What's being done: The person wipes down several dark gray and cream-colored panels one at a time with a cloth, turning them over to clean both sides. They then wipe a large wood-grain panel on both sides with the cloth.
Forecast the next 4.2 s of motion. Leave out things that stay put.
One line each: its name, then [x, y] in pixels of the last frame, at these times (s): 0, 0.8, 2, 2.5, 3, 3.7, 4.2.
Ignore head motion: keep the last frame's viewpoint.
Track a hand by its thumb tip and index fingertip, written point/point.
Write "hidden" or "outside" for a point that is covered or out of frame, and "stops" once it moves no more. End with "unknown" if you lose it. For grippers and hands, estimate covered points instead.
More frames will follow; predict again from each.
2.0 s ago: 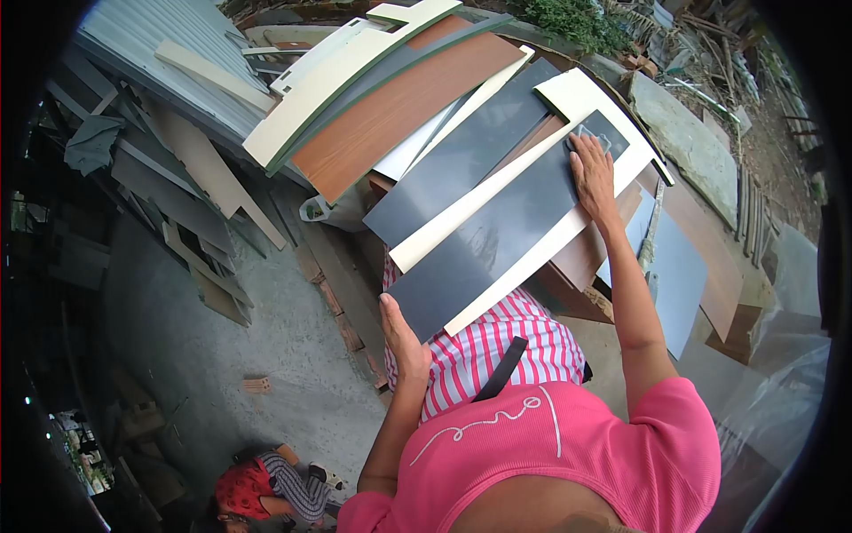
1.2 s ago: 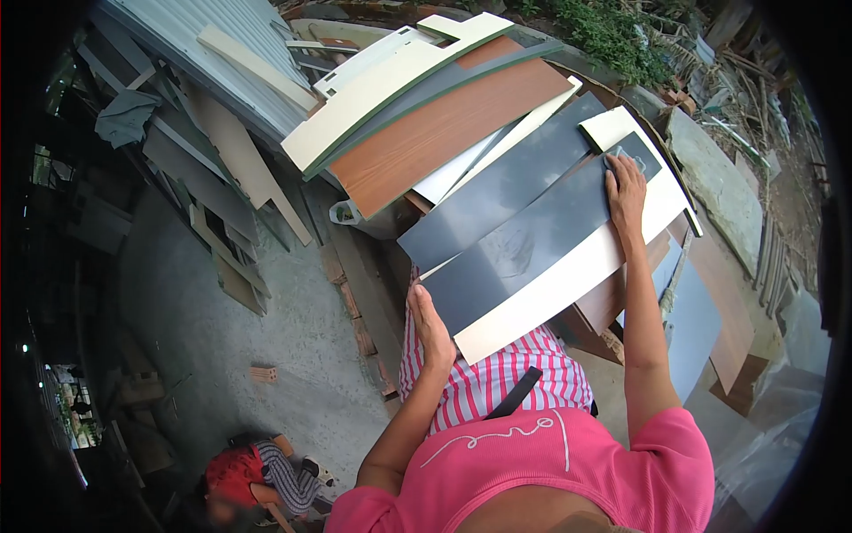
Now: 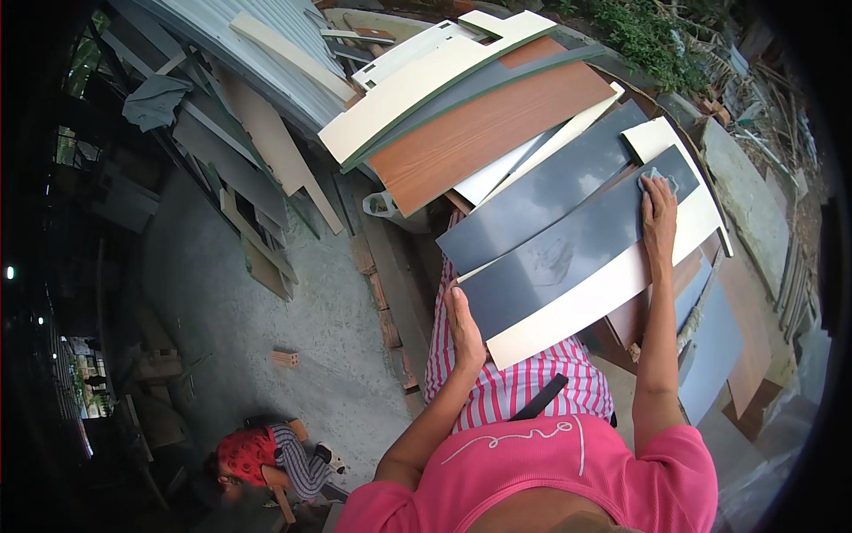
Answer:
small gray-blue cloth: [658, 183] [661, 176] [678, 162] [541, 246] [656, 177] [678, 157] [600, 220]
right hand: [648, 195]/[646, 178] [646, 188]/[649, 167] [660, 163]/[671, 150] [531, 296]/[525, 262] [636, 191]/[644, 171] [661, 164]/[668, 148] [573, 252]/[583, 219]

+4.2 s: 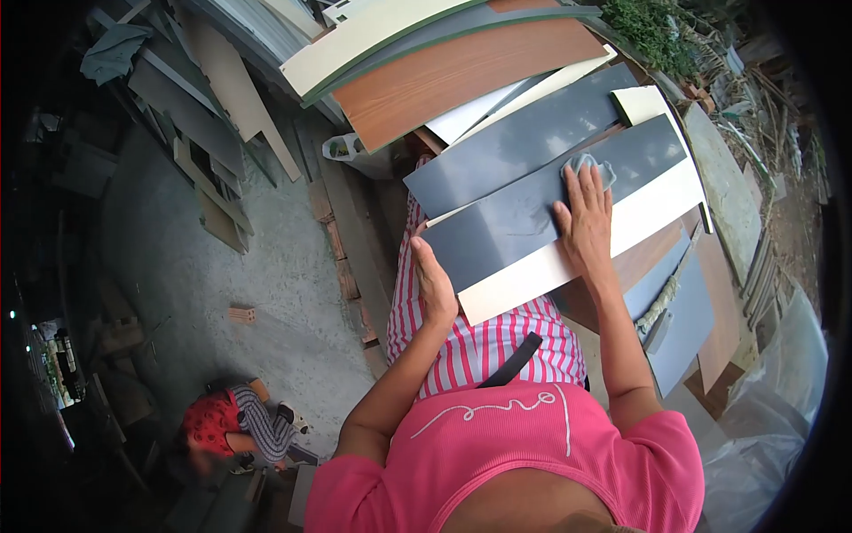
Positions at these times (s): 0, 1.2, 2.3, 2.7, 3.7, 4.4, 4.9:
small gray-blue cloth: [588, 172] [671, 144] [696, 139] [692, 127] [649, 117] [499, 194] [472, 215]
dark gray rectangular panel: [559, 200] [552, 200] [564, 209] [550, 212] [521, 208] [550, 198] [553, 198]
left hand: [410, 242]/[433, 224] [444, 279]/[402, 225] [462, 301]/[430, 243] [367, 264]/[412, 255] [397, 249]/[416, 242] [418, 243]/[430, 248] [416, 243]/[430, 247]
right hand: [557, 203]/[569, 169] [657, 150]/[665, 133] [697, 140]/[697, 130] [691, 128]/[689, 118] [662, 117]/[656, 106] [492, 226]/[480, 195] [479, 251]/[459, 222]

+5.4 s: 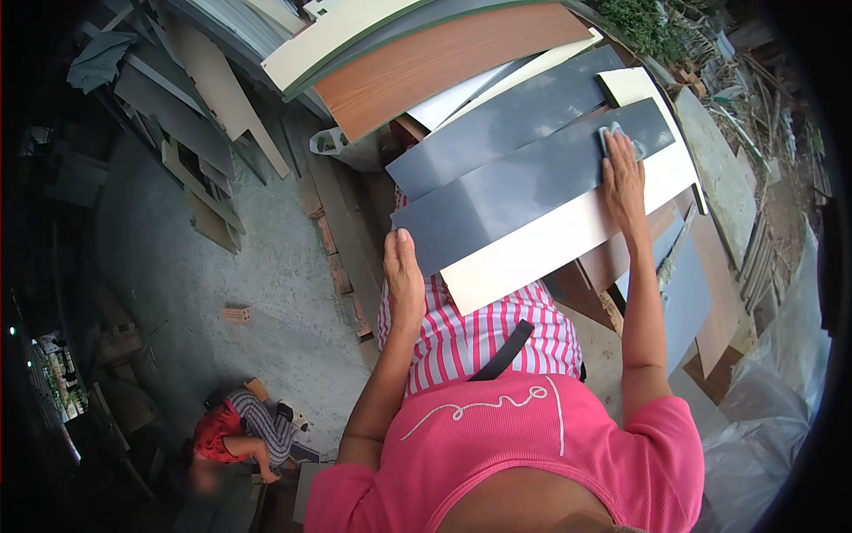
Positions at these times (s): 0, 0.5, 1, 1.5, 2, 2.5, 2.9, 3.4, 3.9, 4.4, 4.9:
small gray-blue cloth: [619, 141] [493, 173] [650, 113] [641, 153] [656, 107] [529, 174] [402, 191] [426, 226] [417, 223] [486, 163] [540, 165]
left hand: [401, 230]/[412, 230] [400, 230]/[413, 233] [403, 230]/[412, 229] [402, 231]/[410, 227] [401, 231]/[411, 230] [395, 232]/[407, 228] [391, 234]/[397, 223] [383, 239]/[410, 229] [413, 243]/[412, 232] stops
right hand: [609, 161]/[609, 134] [505, 208]/[484, 185] [635, 121]/[636, 103] [619, 159]/[634, 143] [641, 102]/[653, 93] [513, 214]/[513, 177] [414, 234]/[393, 206] [442, 266]/[417, 248] [443, 249]/[420, 233] [489, 204]/[474, 171] [541, 188]/[536, 167]

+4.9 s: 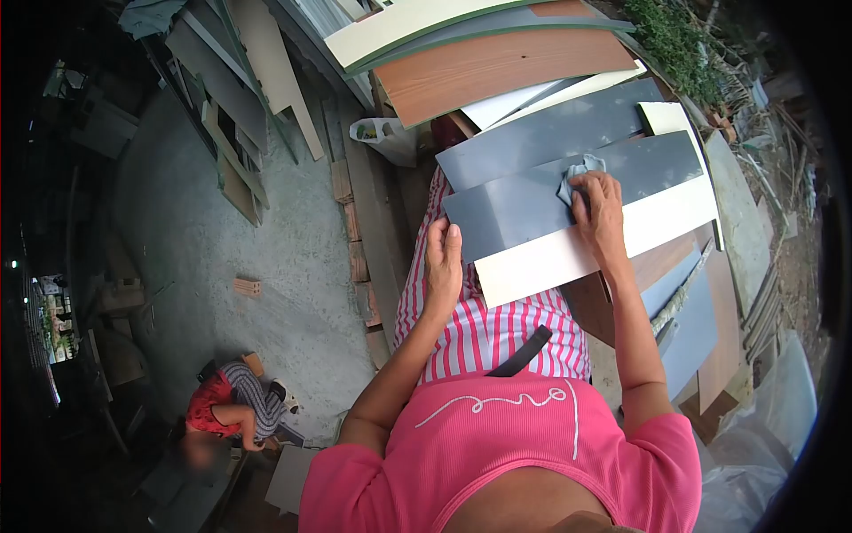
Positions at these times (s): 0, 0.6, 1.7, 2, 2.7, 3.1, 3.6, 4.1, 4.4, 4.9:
small gray-blue cloth: [580, 176] [587, 170] [696, 146] [701, 151] [448, 216] [551, 177] [678, 153] [705, 147] [616, 165] [612, 168]
dark gray rectangular panel: [576, 193] [579, 192] [572, 194] [573, 193] [584, 187] [582, 191] [577, 189] [581, 187] [583, 187] [603, 185]
left hand: [453, 226]/[455, 220] [453, 226]/[457, 219] [452, 226]/[454, 221] [452, 226]/[454, 217] [455, 236]/[444, 217] [450, 227]/[451, 218] [450, 225]/[453, 219] [449, 224]/[450, 221] [444, 220]/[447, 214] [333, 66]/[346, 78]
right hand: [579, 198]/[577, 177] [586, 184]/[581, 155] [697, 143]/[699, 138] [704, 147]/[708, 144] [446, 245]/[431, 220] [547, 194]/[543, 165] [671, 156]/[674, 140] [707, 151]/[710, 143] [624, 171]/[621, 155] [617, 177]/[615, 162]

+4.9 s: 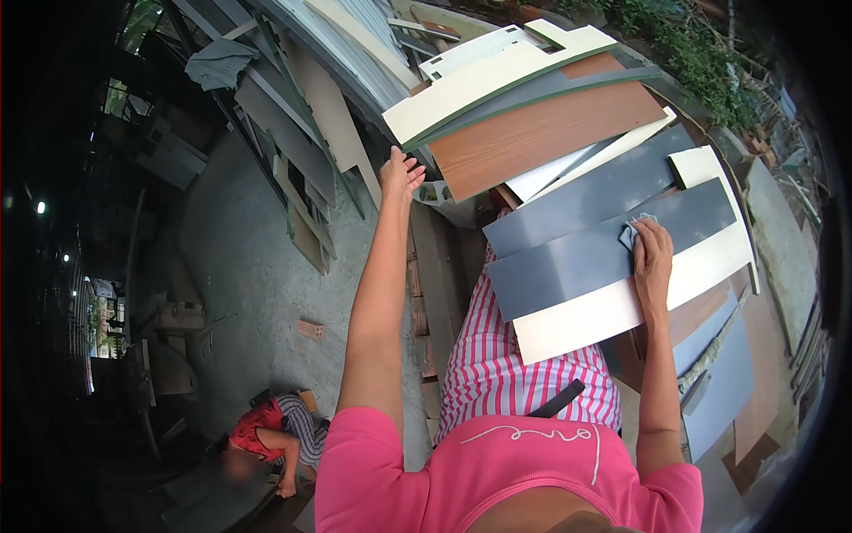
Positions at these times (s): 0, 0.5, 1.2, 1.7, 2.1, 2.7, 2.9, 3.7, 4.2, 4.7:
small gray-blue cloth: [636, 231] [640, 231] [588, 189] [566, 234] [590, 283] [614, 256] [494, 256] [541, 200] [610, 155] [590, 203]
cream panel with notches and cutout: [490, 77] [497, 76] [533, 131] [549, 170] [590, 214] [584, 201] [592, 192] [595, 191] [592, 198] [591, 201]
left hand: [392, 144]/[405, 153] [404, 135]/[415, 147] [505, 237]/[515, 252] [472, 298]/[487, 312] [485, 317]/[493, 332] [489, 280]/[496, 298] stops
right hand: [641, 239]/[638, 224] [645, 238]/[642, 226] [593, 158]/[572, 178] [568, 185]/[551, 199] [597, 237]/[581, 248] [607, 220]/[599, 212] [479, 256]/[475, 224] [534, 198]/[536, 173] [597, 156]/[600, 135] [581, 207]/[583, 180]

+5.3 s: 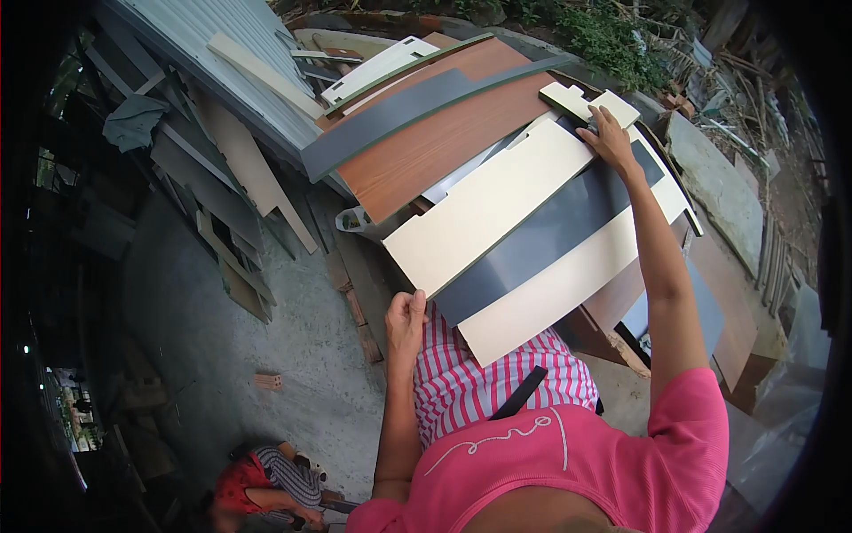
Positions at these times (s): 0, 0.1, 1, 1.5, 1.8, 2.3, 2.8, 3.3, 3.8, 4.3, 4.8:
small gray-blue cloth: [595, 124] [597, 124] [553, 89] [602, 99] [636, 106] [614, 122] [531, 162] [381, 299] [461, 200] [508, 157] [451, 231]
left hand: [417, 291]/[421, 308] [407, 286]/[402, 297] [506, 249]/[494, 205] unknown
right hand: [584, 127]/[592, 106] [587, 131]/[595, 110] [547, 96]/[547, 88] [597, 107]/[600, 96] [620, 104]/[628, 98] [602, 128]/[613, 122] [524, 184]/[533, 162] [390, 297]/[380, 280] [460, 234]/[458, 208] [509, 179]/[505, 158] [470, 254]/[450, 233]

